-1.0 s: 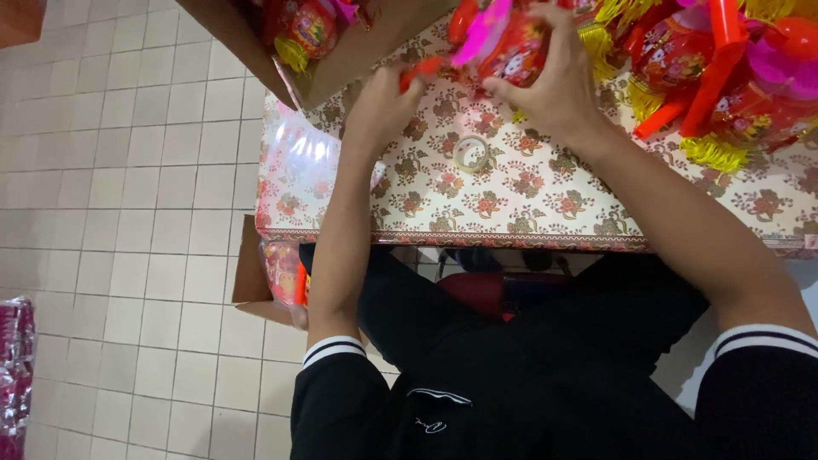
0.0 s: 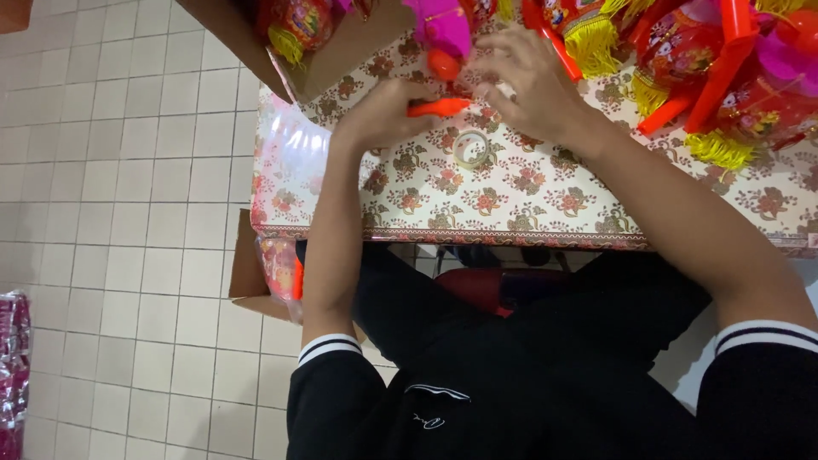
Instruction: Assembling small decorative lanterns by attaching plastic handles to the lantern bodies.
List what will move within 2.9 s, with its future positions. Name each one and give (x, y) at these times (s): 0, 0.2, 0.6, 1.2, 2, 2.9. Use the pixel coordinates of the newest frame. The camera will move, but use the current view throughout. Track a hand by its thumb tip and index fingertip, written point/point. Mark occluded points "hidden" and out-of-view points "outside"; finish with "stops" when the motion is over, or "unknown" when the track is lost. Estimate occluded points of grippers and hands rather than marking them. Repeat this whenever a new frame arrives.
red plastic lantern handle: (437, 107) (452, 104) (465, 106) (468, 95) stops
left hand: (436, 120)/(433, 124) (463, 122)/(456, 120) (461, 99)/(457, 129) (459, 104)/(462, 94) (460, 102)/(466, 92) (464, 95)/(460, 109)
right hand: (481, 85)/(469, 64) (469, 105)/(472, 89) (470, 118)/(479, 84) (467, 105)/(484, 80) (475, 103)/(489, 85) (476, 104)/(486, 89)

